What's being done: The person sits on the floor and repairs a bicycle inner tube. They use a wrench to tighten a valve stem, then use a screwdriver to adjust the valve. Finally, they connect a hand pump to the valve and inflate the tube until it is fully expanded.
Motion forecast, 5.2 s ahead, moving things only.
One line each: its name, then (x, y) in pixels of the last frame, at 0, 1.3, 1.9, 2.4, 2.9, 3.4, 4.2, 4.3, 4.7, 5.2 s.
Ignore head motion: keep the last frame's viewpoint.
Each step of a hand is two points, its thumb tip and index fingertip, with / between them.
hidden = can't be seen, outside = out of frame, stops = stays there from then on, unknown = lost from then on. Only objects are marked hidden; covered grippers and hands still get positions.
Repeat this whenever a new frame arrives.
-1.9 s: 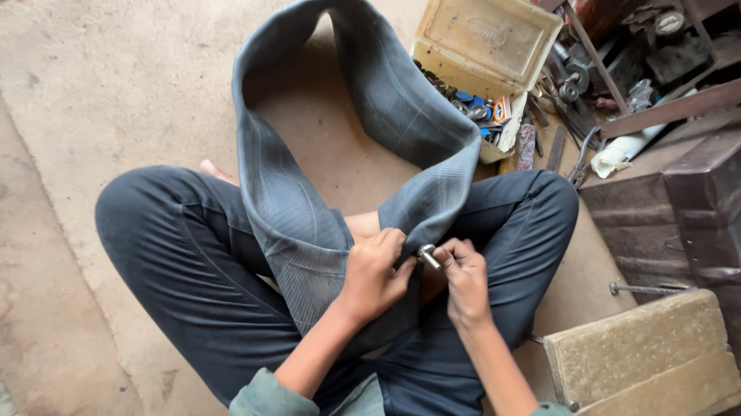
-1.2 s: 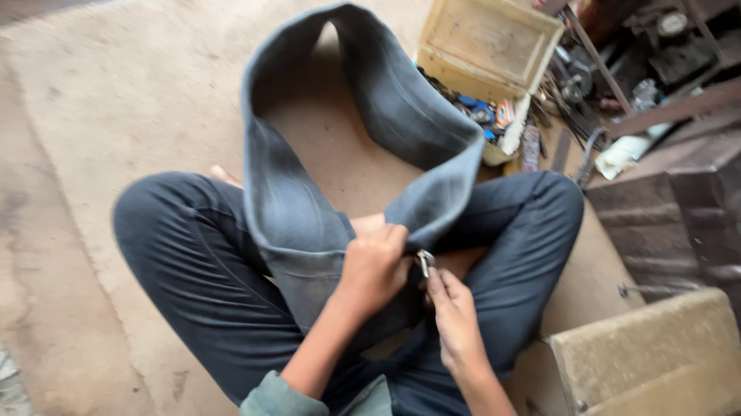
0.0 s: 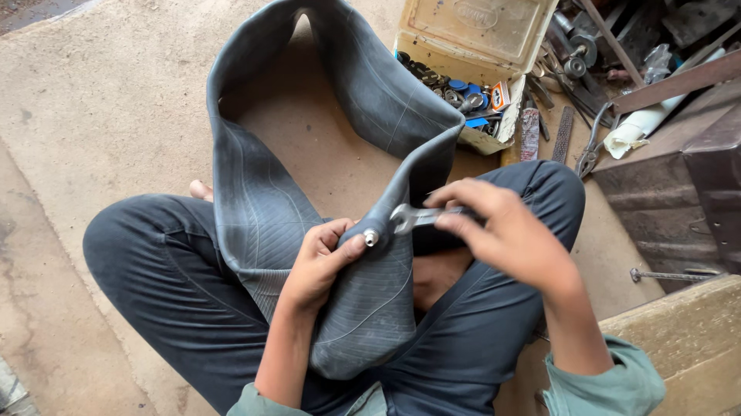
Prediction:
gray rubber inner tube: (324, 196) (295, 173) (276, 167) (274, 164) (300, 154) (299, 141) (294, 130) (291, 125) stops
small steel open-ended wrench: (428, 216) (507, 180) (437, 163) (444, 160) (451, 156) stops
left hand: (365, 240)/(368, 242) (262, 204)/(276, 203) (177, 230)/(198, 215) (181, 225)/(198, 211) (269, 206)/(278, 205) (301, 195)/(296, 211) (299, 203)/(294, 216) (299, 201)/(294, 213) (290, 206)/(284, 223) (295, 200)/(287, 219)
right hand: (444, 220)/(438, 201) (525, 192)/(527, 182) (447, 162)/(445, 162) (443, 131)/(434, 126) (446, 167)/(437, 150) (444, 165)/(442, 135) (464, 119)/(455, 111) (465, 125)/(454, 116) (460, 105)/(455, 98) (453, 121)/(438, 117)

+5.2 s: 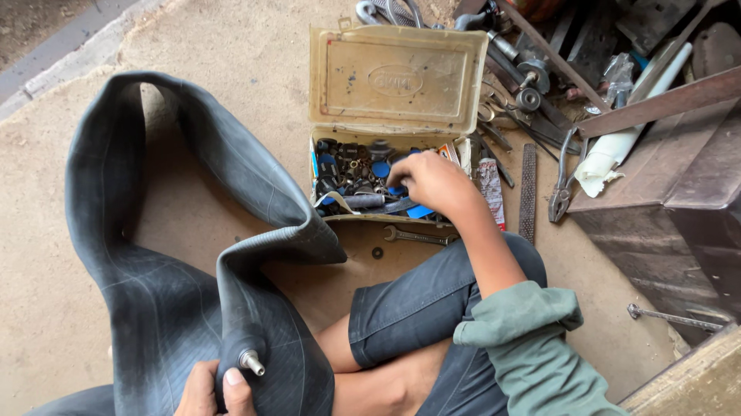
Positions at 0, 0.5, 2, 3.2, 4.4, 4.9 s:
gray rubber inner tube: (208, 260) (204, 266) (208, 266) (214, 310) (205, 297) (209, 305)
left hand: (231, 366)/(233, 375) (230, 367)/(232, 373) (238, 364)/(235, 366) (241, 359)/(242, 362) stops
right hand: (406, 185)/(389, 181) (374, 173)/(374, 169) (374, 181)/(376, 173) (290, 356)/(280, 354) outside (279, 374)/(274, 364)

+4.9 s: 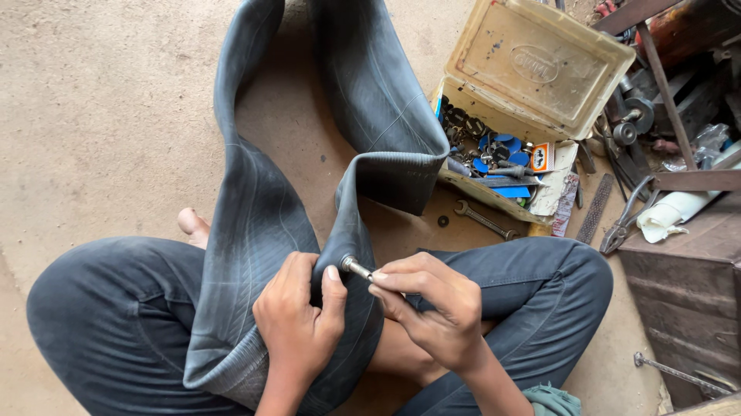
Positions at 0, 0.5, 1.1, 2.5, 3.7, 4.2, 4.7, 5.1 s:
gray rubber inner tube: (313, 202) (308, 200) (308, 197) (310, 162) (292, 161) stops
yellowish plastic parts box with hinged lid: (518, 116) (518, 116) (518, 116) (518, 116) (518, 116) (497, 113) (490, 117) (488, 118)
left hand: (334, 267)/(323, 272) (329, 261)/(317, 266) (345, 275)/(326, 232) (329, 255)/(332, 236) (439, 187)/(431, 221) (428, 187)/(441, 211) (427, 192)/(441, 202) (428, 194)/(436, 210)
right hand: (374, 289)/(381, 276) (367, 282)/(372, 270) (362, 284)/(367, 270) (449, 206)/(470, 181) (444, 217)/(454, 189) (479, 226)/(459, 195) (478, 200)/(452, 182) (516, 159)/(504, 154)

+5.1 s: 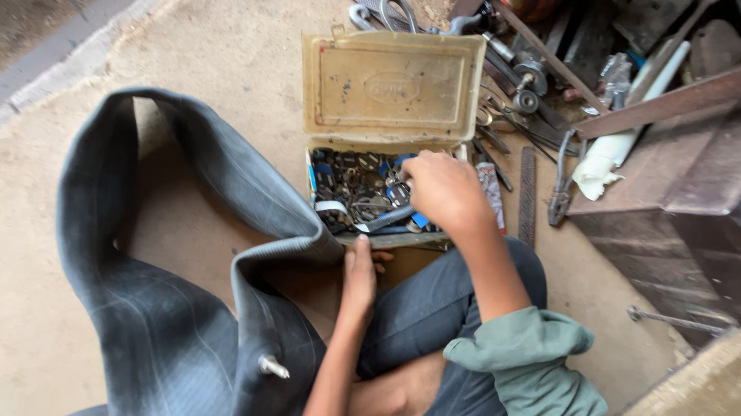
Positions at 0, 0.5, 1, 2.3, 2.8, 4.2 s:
gray rubber inner tube: (208, 272) (208, 272) (208, 272) (208, 272) (208, 272) (253, 261)
yellowish plastic parts box with hinged lid: (388, 144) (388, 143) (389, 140) (390, 148) (392, 159) (392, 159)
thin L-shaped metal valve tool: hidden hidden hidden (429, 159) (388, 225) (368, 257)
left hand: (362, 235)/(379, 244) (359, 243)/(378, 250) (362, 244)/(381, 250) (362, 228)/(384, 239) (394, 276)/(387, 281) (289, 309)/(284, 297)
right hand: (420, 183)/(408, 181) (394, 200)/(401, 172) (408, 175)/(406, 171) (429, 154)/(432, 145) (385, 196)/(391, 179) (380, 247)/(352, 246)

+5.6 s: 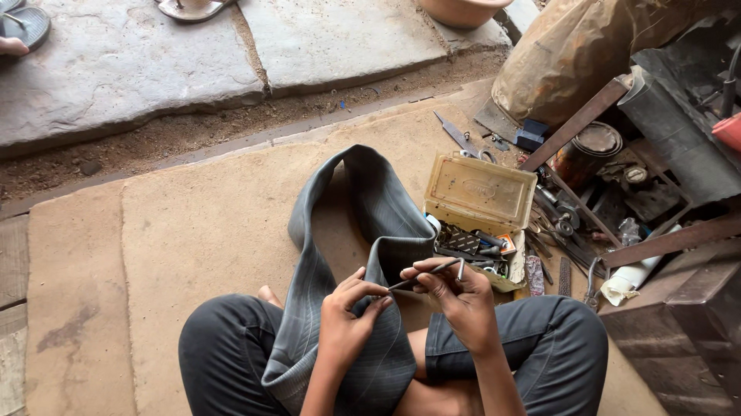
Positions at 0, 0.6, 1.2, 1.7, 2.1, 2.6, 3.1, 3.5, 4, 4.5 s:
thin L-shaped metal valve tool: (428, 273) (425, 269) (420, 270) (418, 271) (414, 275) (408, 277) (417, 280) (409, 278) (419, 297) (394, 312)
left hand: (387, 300)/(383, 291) (382, 296)/(377, 284) (382, 293)/(378, 283) (383, 293)/(380, 280) (379, 290)/(376, 281) (376, 288)/(374, 280) (384, 292)/(381, 281) (380, 294)/(384, 279) (378, 301)/(388, 287) (382, 300)/(384, 292)
right hand: (424, 277)/(418, 264) (422, 272)/(415, 259) (415, 276)/(408, 262) (413, 276)/(407, 262) (401, 279)/(396, 267) (398, 276)/(402, 275) (386, 282)/(393, 277) (394, 286)/(391, 279) (396, 306)/(394, 291) (388, 306)/(389, 300)

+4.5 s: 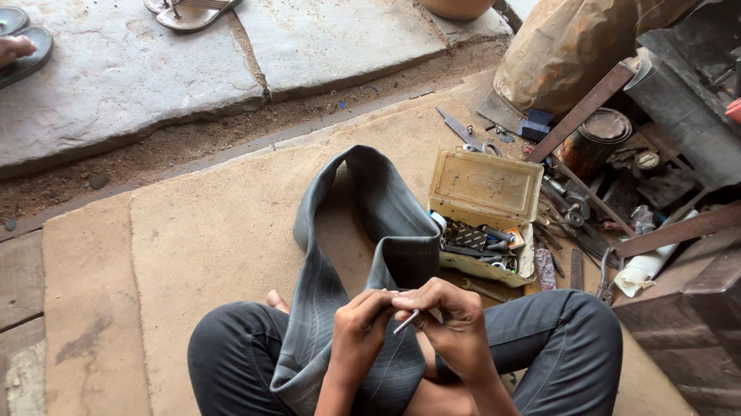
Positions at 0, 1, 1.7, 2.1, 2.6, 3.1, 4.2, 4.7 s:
gray rubber inner tube: (357, 280) (351, 288) (345, 292) (344, 290) (346, 287) (345, 286) (348, 290) (354, 293)
thin L-shaped metal valve tool: (408, 317) (415, 300) (427, 302) (418, 302) (439, 286) (434, 280) (451, 280) (457, 295)
left hand: (395, 304)/(396, 296) (393, 305)/(388, 290) (396, 297)/(390, 293) (394, 298)/(391, 293) (393, 295)/(389, 291) (399, 295)/(385, 283) (398, 307)/(408, 290) (409, 313)/(419, 288)
right hand: (401, 311)/(402, 305) (439, 309)/(457, 300) (447, 315)/(470, 279) (439, 325)/(433, 284) (432, 296)/(424, 275) (430, 280)/(427, 272) (480, 279)/(504, 289) (476, 279)/(492, 284)

